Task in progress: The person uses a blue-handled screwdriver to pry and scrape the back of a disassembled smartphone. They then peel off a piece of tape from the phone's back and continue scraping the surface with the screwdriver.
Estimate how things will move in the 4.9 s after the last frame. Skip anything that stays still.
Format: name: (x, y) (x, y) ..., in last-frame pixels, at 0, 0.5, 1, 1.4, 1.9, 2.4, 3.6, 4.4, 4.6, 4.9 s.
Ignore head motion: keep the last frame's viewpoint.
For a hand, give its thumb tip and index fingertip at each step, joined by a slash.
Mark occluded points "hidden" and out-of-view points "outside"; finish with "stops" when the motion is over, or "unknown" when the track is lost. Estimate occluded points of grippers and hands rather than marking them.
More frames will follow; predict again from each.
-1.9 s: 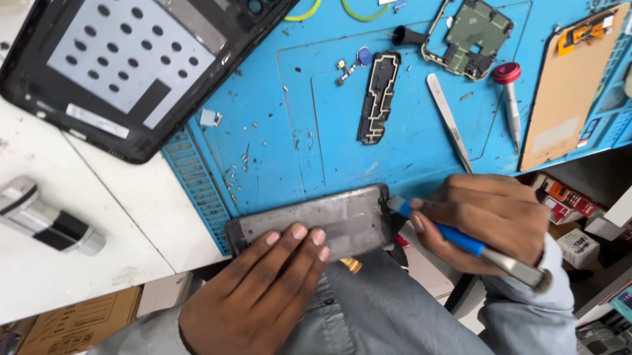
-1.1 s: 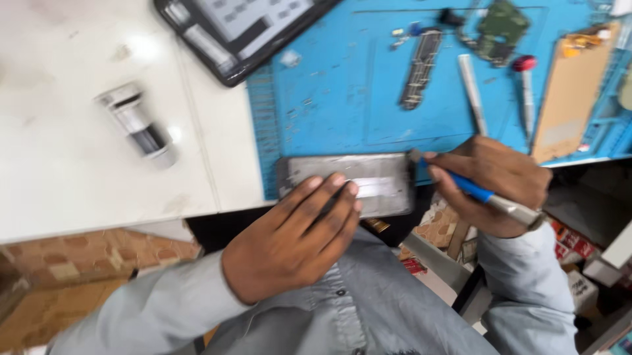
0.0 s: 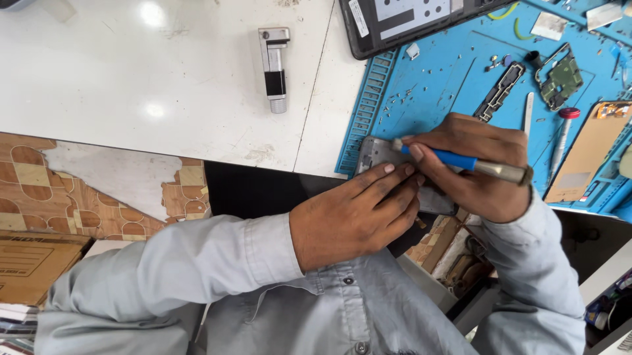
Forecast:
gray smartphone frame: (407, 177) (418, 144) (410, 174) (421, 201) (378, 226) (389, 241) (393, 243) stops
blue-handled scraping tool: (460, 161) (456, 111) (545, 183) (493, 225) (438, 300) (466, 239) (472, 219) (562, 229) (526, 238) (481, 244)
left hand: (391, 220)/(410, 197) (401, 192)/(421, 170) (395, 218)/(405, 195) (407, 230)/(428, 208) (394, 259)/(416, 245) (387, 271)/(410, 258) (389, 249)/(411, 227) (386, 250)/(413, 227) (386, 254)/(410, 229) (388, 253)/(407, 229)
right hand: (406, 147)/(404, 134) (397, 101)/(393, 93) (543, 196)/(528, 168) (467, 218)/(473, 210) (408, 310)/(415, 290) (447, 216)/(455, 206) (439, 197)/(441, 188) (531, 200)/(529, 190) (488, 222)/(492, 208) (445, 228)/(454, 213)

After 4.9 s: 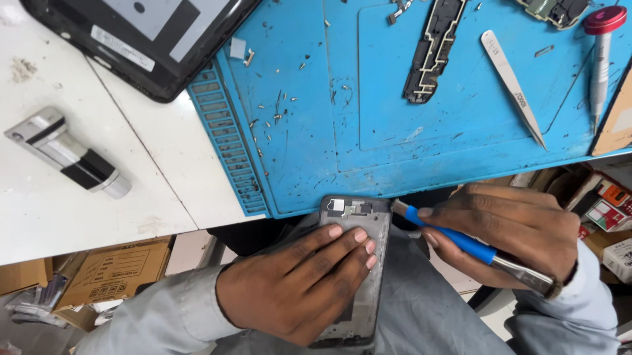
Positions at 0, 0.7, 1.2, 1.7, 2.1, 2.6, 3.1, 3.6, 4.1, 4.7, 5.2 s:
blue-handled scraping tool: (474, 248) (454, 257) (457, 245) (452, 246) (538, 240) (435, 253) (449, 249) (407, 245) (471, 237) (427, 252) (442, 245)
right hand: (428, 228)/(433, 211) (413, 219)/(407, 201) (422, 212)/(421, 201) (413, 214)/(406, 196) (487, 200)/(479, 195) (393, 215)/(385, 196) (395, 207)/(381, 184) (397, 223)/(381, 199) (423, 221)/(429, 196) (398, 223)/(392, 205) (399, 204)/(394, 195)

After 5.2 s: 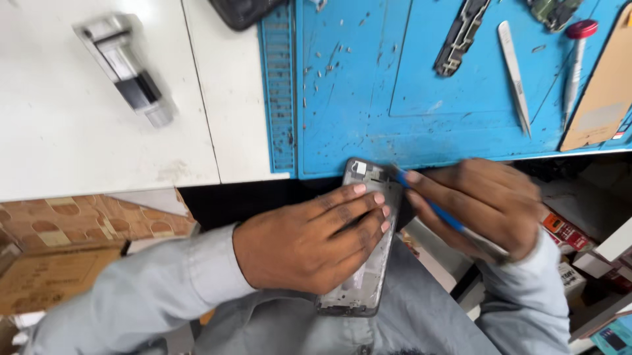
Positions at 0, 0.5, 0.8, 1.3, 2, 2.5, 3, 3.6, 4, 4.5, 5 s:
gray smartphone frame: (361, 238) (361, 237) (359, 234) (360, 232) (352, 262) (359, 173) (347, 170) (345, 179) stops
blue-handled scraping tool: (448, 217) (456, 205) (535, 197) (442, 212) (426, 214) (432, 193) (420, 197) (475, 203) (473, 183) (472, 181) (489, 185)
left hand: (356, 249)/(376, 219) (357, 246)/(382, 215) (356, 250)/(378, 215) (352, 246)/(373, 213) (355, 244)/(389, 243) (355, 241)/(377, 216) (344, 222)/(371, 194) (349, 231)/(369, 197) (348, 229)/(370, 197) (355, 226)/(371, 196) (350, 230)/(368, 198)
right hand: (409, 184)/(409, 171) (398, 157)/(398, 139) (473, 164)/(477, 160) (401, 199)/(405, 179) (402, 226)/(395, 207) (424, 177)/(414, 167) (401, 180)/(400, 176) (449, 183)/(457, 167) (441, 160)/(447, 145) (444, 157)/(451, 135) (451, 159)/(457, 143)

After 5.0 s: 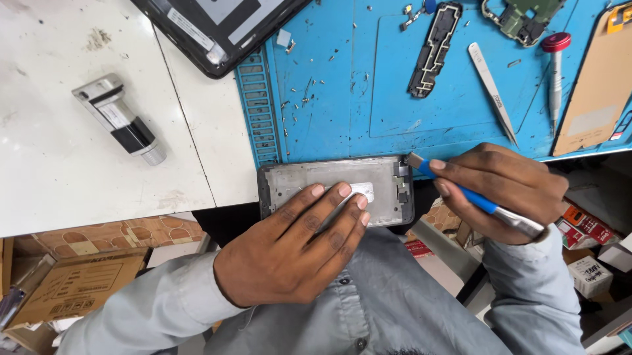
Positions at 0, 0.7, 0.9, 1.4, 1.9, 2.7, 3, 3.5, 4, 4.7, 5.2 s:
gray smartphone frame: (336, 194) (335, 193) (335, 192) (337, 188) (342, 179) (337, 182) (334, 179) (339, 177) (353, 156) (370, 133) (368, 119)
blue-handled scraping tool: (476, 197) (465, 185) (461, 185) (431, 167) (396, 160) (415, 146) (464, 174) (511, 125) (462, 158) stops
left hand: (340, 246)/(357, 215) (339, 242)/(355, 211) (342, 244)/(356, 214) (340, 238)/(353, 208) (342, 229)/(355, 203) (335, 223)/(355, 198) (335, 224)/(353, 200) (340, 219)/(359, 197) (350, 189)/(371, 171) (370, 163)/(380, 151) (358, 147)/(386, 134)
right hand: (439, 171)/(442, 157) (417, 165)/(417, 151) (404, 164)/(405, 148) (383, 156)/(383, 146) (331, 157)/(321, 140) (381, 152)/(378, 135) (435, 156)/(436, 148) (478, 111)/(477, 134) (440, 168)/(487, 106) outside outside

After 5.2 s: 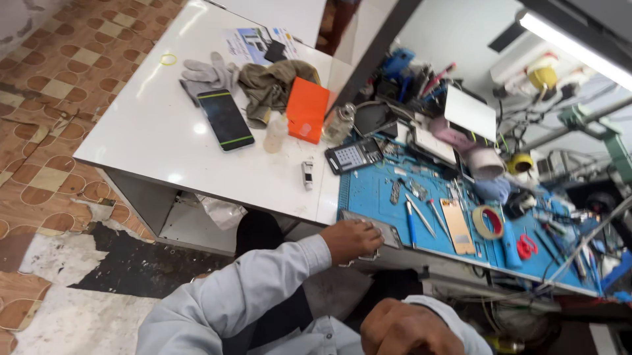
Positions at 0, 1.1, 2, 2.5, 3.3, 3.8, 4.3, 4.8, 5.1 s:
gray smartphone frame: (370, 229) (360, 240) (359, 247) (361, 249) (364, 243) stops
blue-handled scraping tool: (411, 224) (411, 224) (430, 244) (450, 231) (380, 214) (398, 216) (406, 215) (413, 217) (369, 210)
left hand: (365, 246)/(378, 237) (355, 260)/(369, 249) (361, 265)/(369, 254) (365, 266)/(370, 256) (365, 265)/(373, 252) stops
right hand: outside (402, 245)/(411, 229) (431, 262)/(439, 238) (470, 256)/(449, 260) (365, 224)/(365, 222) (383, 223)/(382, 223) (390, 220)/(389, 223) (397, 222)/(396, 226) (358, 215)/(357, 216)

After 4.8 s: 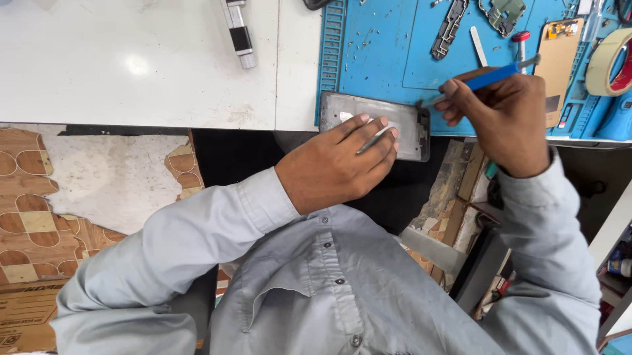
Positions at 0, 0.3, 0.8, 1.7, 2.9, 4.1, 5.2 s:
gray smartphone frame: (375, 127) (372, 130) (370, 131) (355, 157) (363, 139) (360, 115) (379, 110)
blue-handled scraping tool: (482, 80) (393, 70) (416, 92) (471, 147) (414, 102) (483, 119) (483, 119)
left hand: (372, 167)/(387, 142) (369, 165)/(386, 144) (369, 170)/(387, 147) (364, 192)/(373, 170) (367, 176)/(381, 152) (358, 148)/(375, 97) (336, 127)/(295, 55)
right hand: (447, 80)/(442, 82) (370, 78)/(369, 74) (384, 97)/(382, 86) (437, 153)/(443, 140) (381, 122)/(374, 100) (401, 155)/(434, 103) (401, 136)/(415, 113)

